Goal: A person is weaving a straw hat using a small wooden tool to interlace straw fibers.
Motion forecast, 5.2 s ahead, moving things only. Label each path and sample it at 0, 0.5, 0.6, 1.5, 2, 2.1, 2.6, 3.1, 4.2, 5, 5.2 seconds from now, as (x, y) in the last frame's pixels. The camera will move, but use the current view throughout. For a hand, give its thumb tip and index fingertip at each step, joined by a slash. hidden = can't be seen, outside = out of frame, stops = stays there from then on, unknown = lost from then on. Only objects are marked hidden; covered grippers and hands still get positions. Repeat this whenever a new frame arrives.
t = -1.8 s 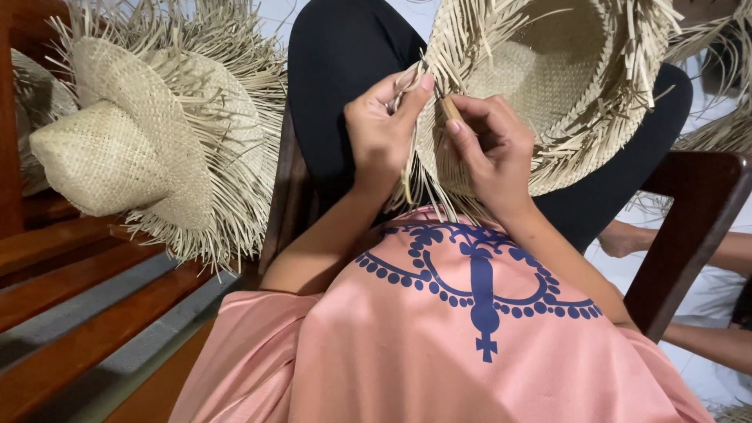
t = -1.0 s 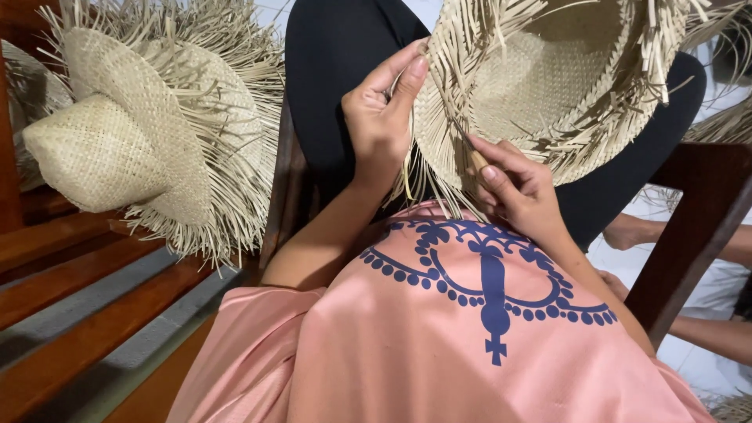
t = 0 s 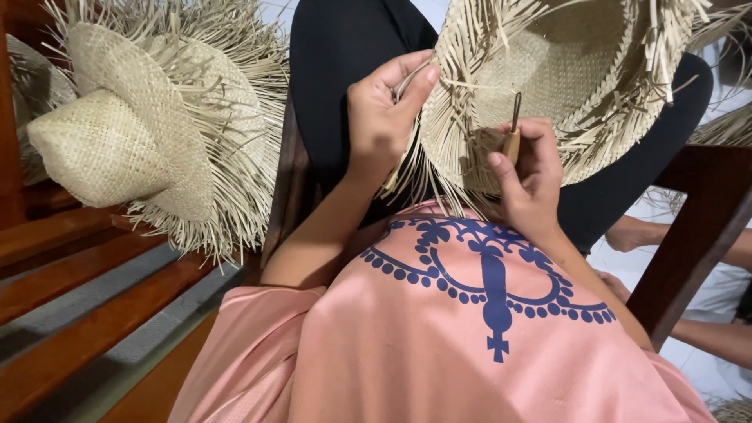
fringed woven straw hat: (551, 73) (552, 69) (553, 68) (561, 92) (548, 89) (547, 90) (550, 84) (547, 79) stops
wooden-handled hook tool: (511, 143) (501, 139) (496, 143) (496, 145) (499, 136) (499, 134) (487, 103) (469, 112) (459, 103) (450, 100) (449, 95)
left hand: (435, 69)/(434, 53) (429, 62)/(437, 55) (425, 65)/(432, 52) outside/(459, 4) (448, 7)/(439, 24) (447, 6)/(438, 28) (428, 45)/(422, 61) (430, 53)/(411, 65) (431, 45)/(415, 62) (431, 37)/(413, 61) (431, 39)/(413, 62)
right hand: (494, 150)/(504, 133) (477, 155)/(490, 145) (470, 155)/(486, 144) (475, 164)/(498, 156) (465, 148)/(493, 154) (466, 142)/(493, 152) (445, 104)/(462, 123) (463, 125)/(476, 83) (460, 122)/(463, 88) (447, 121)/(458, 84) (449, 114)/(458, 82)

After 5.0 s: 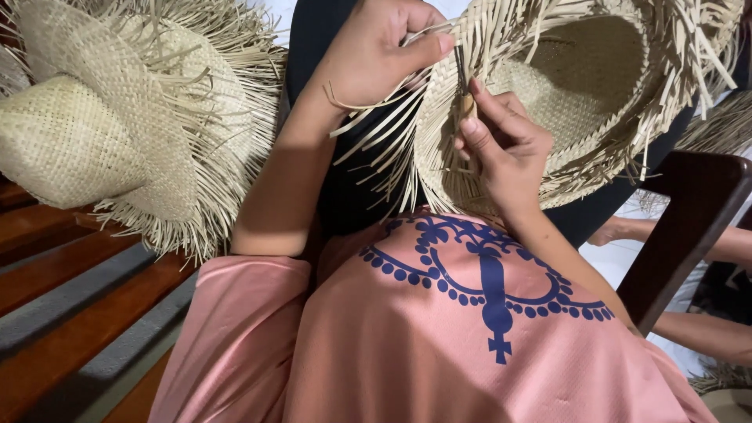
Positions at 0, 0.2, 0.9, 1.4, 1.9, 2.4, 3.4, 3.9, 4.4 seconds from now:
fringed woven straw hat: (568, 85) (569, 86) (562, 83) (564, 71) (570, 68) (570, 64) (565, 70) (566, 66) (581, 78)
wooden-handled hook tool: (466, 103) (467, 99) (468, 94) (467, 86) (466, 84) (474, 93) (473, 101) (472, 99) (465, 91)
left hand: (454, 37)/(432, 61) (453, 39)/(432, 63) (453, 43)/(432, 64) (452, 44)/(431, 64) (456, 50)/(404, 62) (456, 48)/(398, 52) (455, 56)/(406, 68) (454, 50)/(423, 70) (457, 52)/(430, 74)
right hand: (462, 125)/(476, 87) (466, 118)/(477, 86) (464, 106)/(478, 86) (467, 98)/(480, 91) (473, 96)/(482, 80) (597, 2)/(589, 3) outside/(594, 27) (570, 59)/(569, 64) (464, 121)/(468, 102)

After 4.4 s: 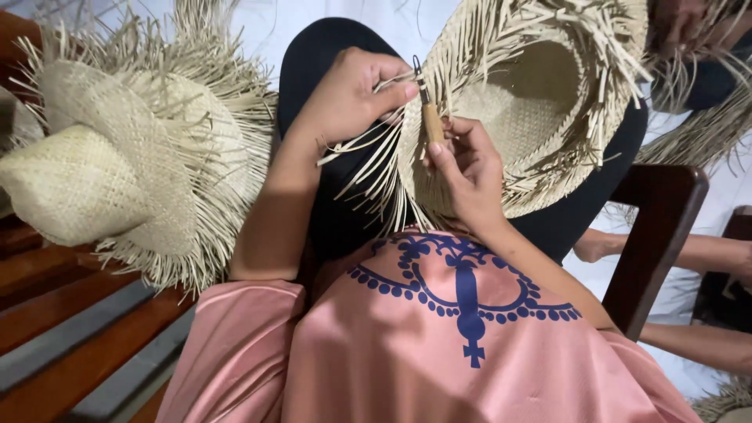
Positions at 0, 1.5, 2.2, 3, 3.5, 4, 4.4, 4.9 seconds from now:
wooden-handled hook tool: (431, 120) (441, 125) (440, 129) (443, 128) (443, 129) (430, 130) (434, 143) (446, 178)
left hand: (420, 88)/(399, 107) (412, 73)/(417, 72) (413, 66)/(424, 64) (424, 65)/(425, 43) (419, 64)/(416, 69) (423, 103)/(417, 88) (412, 92)/(416, 90) (408, 82)/(408, 66)
right hand: (432, 145)/(435, 129) (445, 150)/(441, 138) (446, 153)/(439, 140) (446, 154)/(439, 141) (437, 152)/(438, 141) (431, 149)/(435, 136) (443, 158)/(435, 127) (455, 190)/(445, 156)

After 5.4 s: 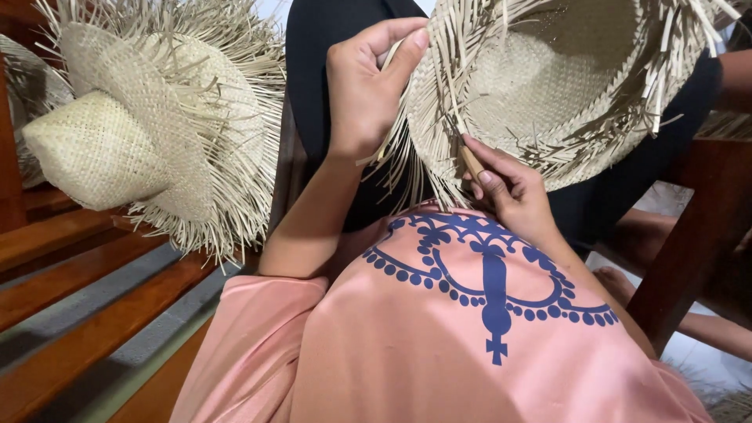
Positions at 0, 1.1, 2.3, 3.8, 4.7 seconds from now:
wooden-handled hook tool: (470, 160) (591, 72) (573, 14) (547, 23) (586, 25)
left hand: (424, 32)/(430, 25) (422, 43)/(431, 34) (419, 43)/(425, 32) (419, 46)/(425, 42) (418, 49)/(426, 42)
right hand: (480, 171)/(468, 138) (557, 59)/(548, 60) (504, 16)/(523, 6) (488, 24)/(514, 26) (536, 5)/(547, 10)

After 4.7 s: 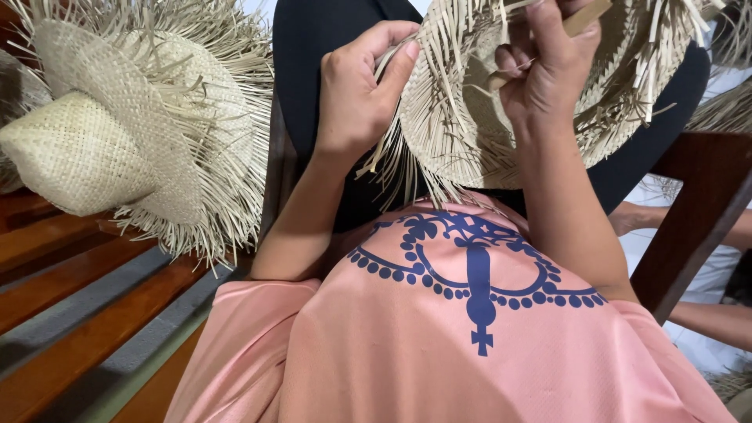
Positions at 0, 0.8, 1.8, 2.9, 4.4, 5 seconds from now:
wooden-handled hook tool: (584, 18) hidden (499, 88) (458, 100) (447, 93) (444, 87)
left hand: (415, 44)/(422, 37) (416, 49)/(426, 39) (415, 47)/(417, 53) (417, 54)/(417, 53) (414, 46)/(413, 52) (415, 50)/(408, 63)
right hand: outside/(544, 3) outside (444, 74)/(461, 83) (462, 109)/(461, 82) (442, 108)/(448, 74) (440, 94)/(448, 77)

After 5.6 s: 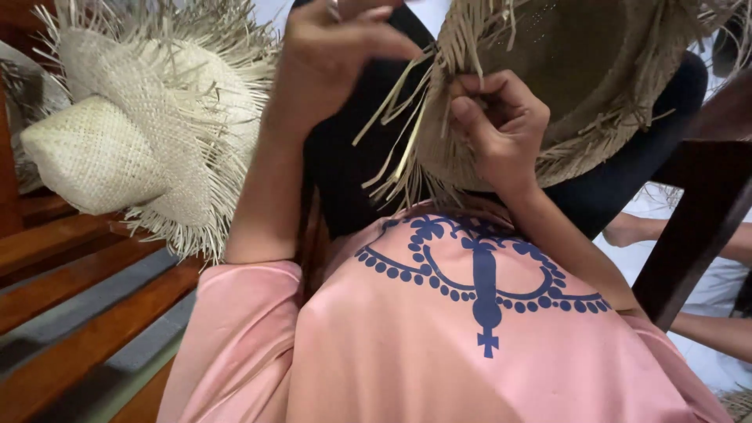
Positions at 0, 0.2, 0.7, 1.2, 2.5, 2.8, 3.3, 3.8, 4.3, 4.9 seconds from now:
wooden-handled hook tool: (456, 89) (458, 91) (457, 89) (460, 92) (459, 89) (458, 89) (441, 98) (440, 102) (442, 106) (455, 109)
left hand: (379, 32)/(417, 51) (424, 41)/(438, 58) (417, 69)/(406, 68) (432, 46)/(428, 42) (418, 40)/(421, 40) (417, 34)/(437, 31) (395, 50)/(390, 63) (416, 85)/(411, 79) (401, 97)/(399, 91) (421, 65)/(413, 81)
right hand: (454, 102)/(463, 96) (458, 102)/(465, 94) (454, 99)/(462, 92) (456, 101)/(469, 95) (455, 98)/(464, 95) (452, 97)/(464, 92) (437, 106)/(447, 106) (436, 107)/(444, 101) (443, 113)/(439, 85) (445, 112)/(451, 83)

